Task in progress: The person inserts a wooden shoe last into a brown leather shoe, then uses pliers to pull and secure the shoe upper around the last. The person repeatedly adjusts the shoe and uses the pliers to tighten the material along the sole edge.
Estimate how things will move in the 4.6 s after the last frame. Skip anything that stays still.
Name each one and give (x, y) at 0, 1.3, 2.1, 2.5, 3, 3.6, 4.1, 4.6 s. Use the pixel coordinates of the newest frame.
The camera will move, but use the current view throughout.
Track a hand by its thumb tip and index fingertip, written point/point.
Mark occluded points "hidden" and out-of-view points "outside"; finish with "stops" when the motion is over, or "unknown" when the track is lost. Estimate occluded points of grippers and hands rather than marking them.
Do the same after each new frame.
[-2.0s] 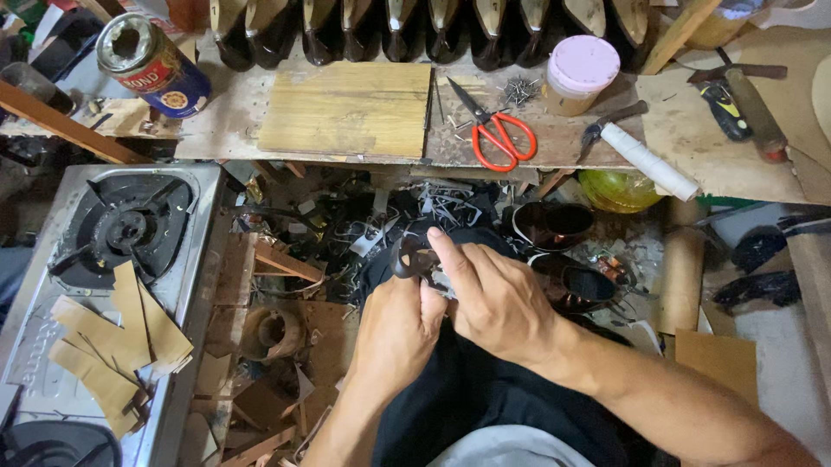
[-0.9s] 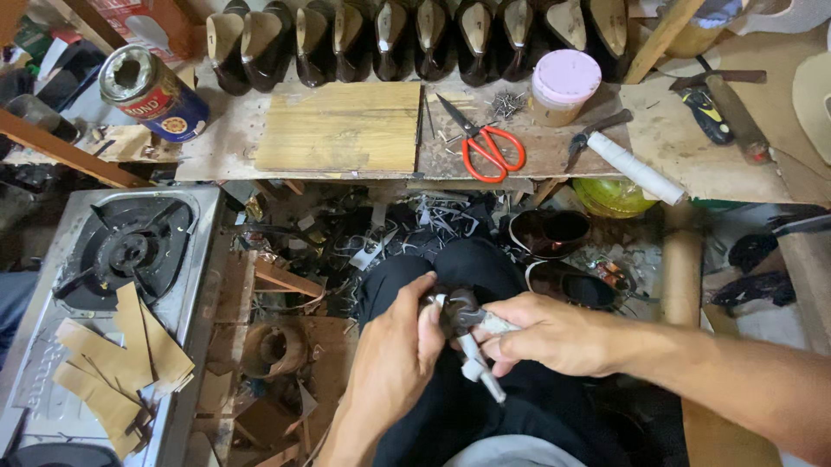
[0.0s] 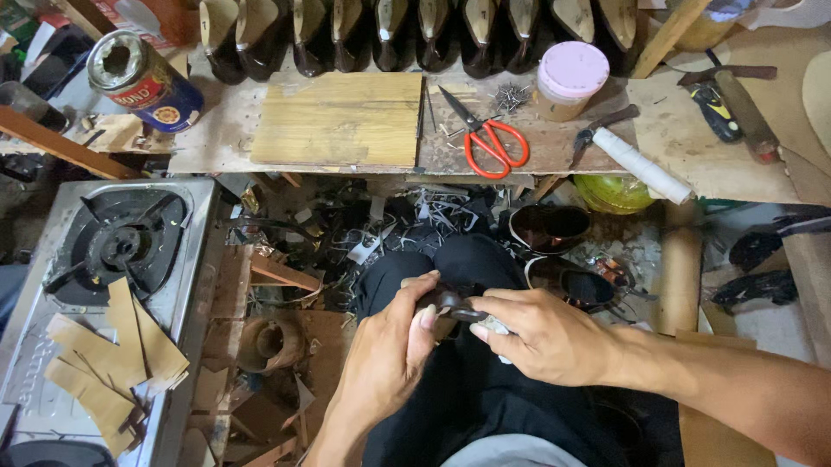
brown leather shoe on wooden last: (439, 311) (445, 312) (437, 316) (437, 316) (437, 316) (434, 313) (428, 309) (420, 308)
lasting pliers with white-wrapped handles: (483, 322) (457, 328) (471, 355) (456, 368) (486, 384) (455, 357) (426, 335) (429, 339)
left hand: (428, 312)/(430, 279) (424, 314)/(424, 285) (433, 334)/(429, 304) (422, 337)/(421, 309) (430, 354)/(423, 319) (417, 336)/(414, 309) (390, 314)/(396, 289) (374, 302)/(379, 277)
right hand: (479, 339)/(464, 312) (481, 357)/(462, 309) (475, 378)/(462, 353) (461, 387)/(453, 346) (481, 387)/(479, 401) (455, 373)/(473, 374) (419, 348)/(432, 351) (421, 353)/(435, 350)

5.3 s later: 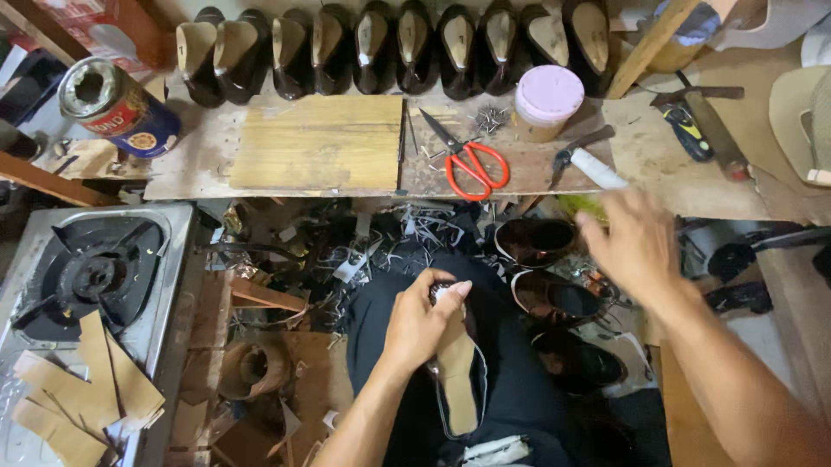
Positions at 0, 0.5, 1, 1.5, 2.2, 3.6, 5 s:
brown leather shoe on wooden last: (456, 361) (440, 357) (441, 360) (445, 358) (443, 363) (378, 312) (344, 321)
hammer with white-wrapped handle: (597, 169) (581, 203) (546, 331) (470, 303) (465, 295) (584, 197) (584, 157)
left hand: (465, 288)/(453, 287) (443, 276)/(447, 273) (440, 272)/(450, 276) (418, 256)/(449, 274) (400, 258)/(446, 272) (394, 307)/(389, 285) (317, 283)/(323, 270)
right hand: (579, 218)/(593, 199) (579, 225)/(589, 194) (521, 345)/(524, 331) (470, 322)/(475, 299) (474, 317)/(484, 314) (601, 217)/(594, 174) (591, 178)/(595, 154)

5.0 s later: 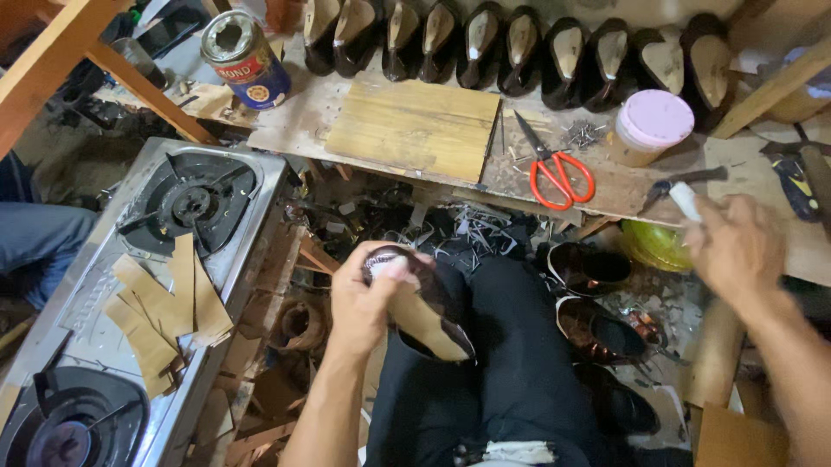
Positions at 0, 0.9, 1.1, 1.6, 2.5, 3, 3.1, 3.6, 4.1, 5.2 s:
brown leather shoe on wooden last: (418, 306) (484, 334) (480, 335) (504, 349) (491, 368) (493, 371) (495, 372) (489, 366) (498, 380) (466, 321)
hammer with white-wrapped handle: (686, 201) (710, 225) stops
left hand: (403, 264)/(407, 253) (422, 229)/(474, 237) (423, 227)/(472, 239) (460, 256)/(467, 239) (499, 345)/(489, 276) (502, 352)/(494, 282) (505, 354)/(498, 283) (501, 340)/(482, 279) (505, 371)/(479, 293) (473, 302)/(450, 239)
right hand: (683, 224)/(693, 200) (498, 417)/(533, 375) (491, 427)/(528, 378) (494, 387)/(529, 324) (510, 311)/(504, 295) (526, 316)/(514, 301) (527, 318)/(516, 302) (519, 331)/(516, 304) (501, 355)/(493, 310) (508, 457)/(499, 426)

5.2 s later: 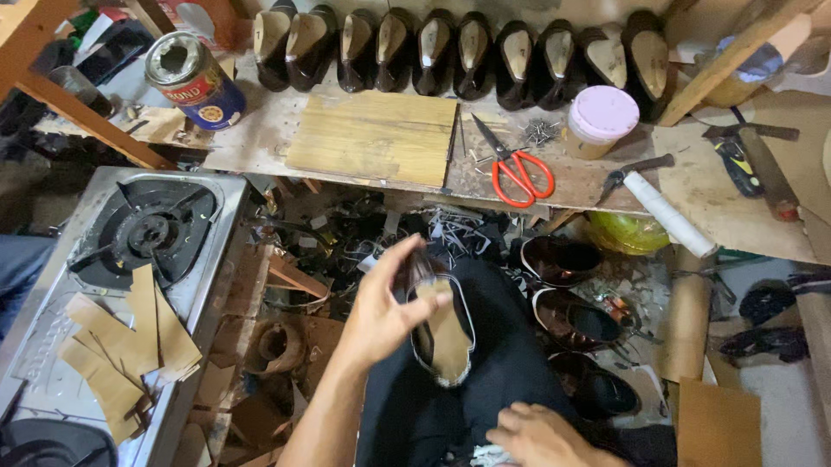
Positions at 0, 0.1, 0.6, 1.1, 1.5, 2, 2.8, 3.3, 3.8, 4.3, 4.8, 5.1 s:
brown leather shoe on wooden last: (439, 322) (441, 297) (450, 287) (454, 287) (454, 288) (438, 322) (443, 268) (460, 271) (466, 299) (450, 327) (448, 333) (439, 305)
lasting pliers with white-wrapped handles: (491, 455) (488, 456) (480, 429) (504, 297) (489, 277) (473, 268) (499, 281) (521, 309) (486, 311) (449, 330) (448, 335) (457, 362)
left hand: (443, 302)/(416, 243) (446, 279)/(416, 215) (456, 271)/(430, 213) (451, 287)/(428, 217) (463, 278)/(429, 224) (432, 292)/(415, 241) (449, 267)/(423, 206) (469, 288)/(448, 220) (468, 293)/(446, 231) (450, 307)/(434, 255) (442, 306)/(425, 253) (422, 281)/(393, 237)
right hand: (495, 452)/(484, 422) (496, 463)/(487, 436) (502, 433)/(479, 401) (514, 315)/(500, 278) (514, 287)/(500, 242) (498, 279)/(479, 246) (511, 301)/(501, 303) (532, 311)/(517, 309) (503, 310)/(490, 294) (466, 320)/(468, 295) (478, 328)/(468, 303) (488, 351)/(480, 318)

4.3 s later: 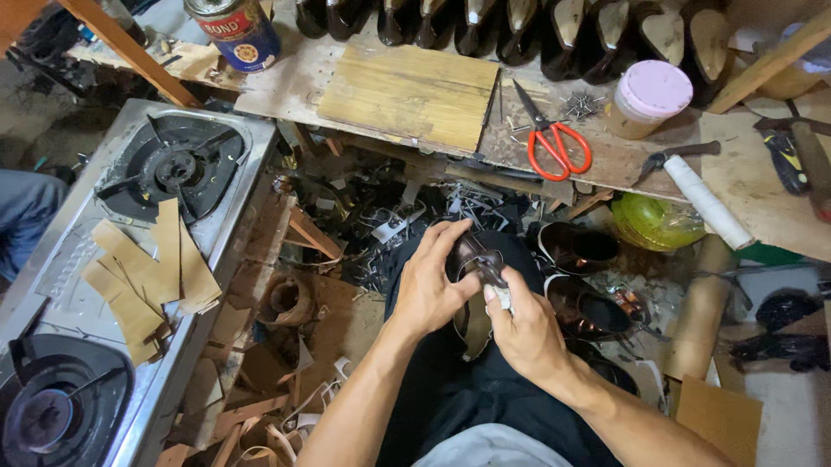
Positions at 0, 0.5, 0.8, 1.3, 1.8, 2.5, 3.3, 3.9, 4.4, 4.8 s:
brown leather shoe on wooden last: (474, 296) (471, 302) (464, 274) (452, 255) (445, 251) (465, 263) (448, 251) stops
lasting pliers with white-wrapped handles: (493, 285) (496, 284) (524, 305) (495, 268) (479, 268) (525, 366) (492, 278) (484, 284) (481, 275) (478, 275)
left hand: (476, 277)/(466, 222) (467, 275)/(455, 220) (450, 247)/(424, 200) (434, 228)/(410, 200) stops
right hand: (489, 291)/(493, 267) (502, 299)/(493, 275) (514, 321)/(509, 288) (490, 273)/(491, 249) (478, 274)/(475, 244) (503, 341)/(506, 311) (481, 281)/(484, 251) stops

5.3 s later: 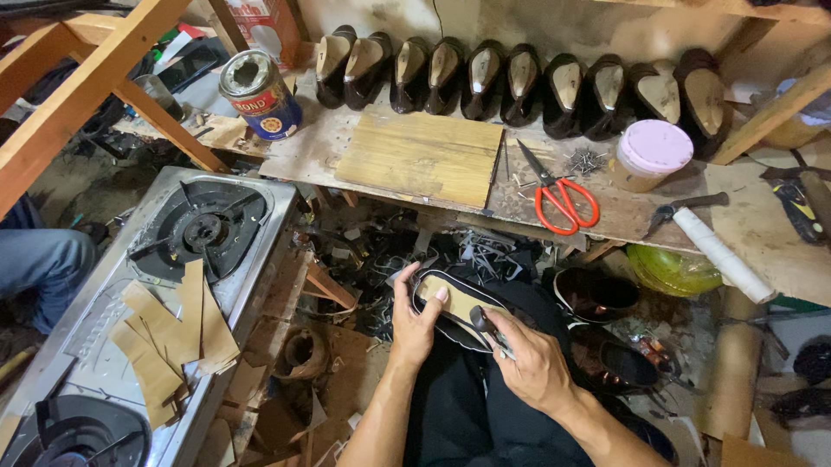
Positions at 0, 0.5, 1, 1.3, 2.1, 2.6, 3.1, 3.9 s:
brown leather shoe on wooden last: (460, 311) (479, 320) (466, 313) (465, 309) (475, 316) (470, 316) stops
lasting pliers with white-wrapped handles: (491, 332) (582, 339) (479, 347) (476, 332) (537, 327) (530, 329) (531, 333) (525, 335)
right hand: (496, 342)/(491, 308) (553, 334)/(561, 307) (513, 351)/(482, 323) (509, 348)/(481, 316) (522, 336)/(539, 315) (516, 338)/(530, 317) (518, 339)/(531, 320) (520, 344)/(525, 321)

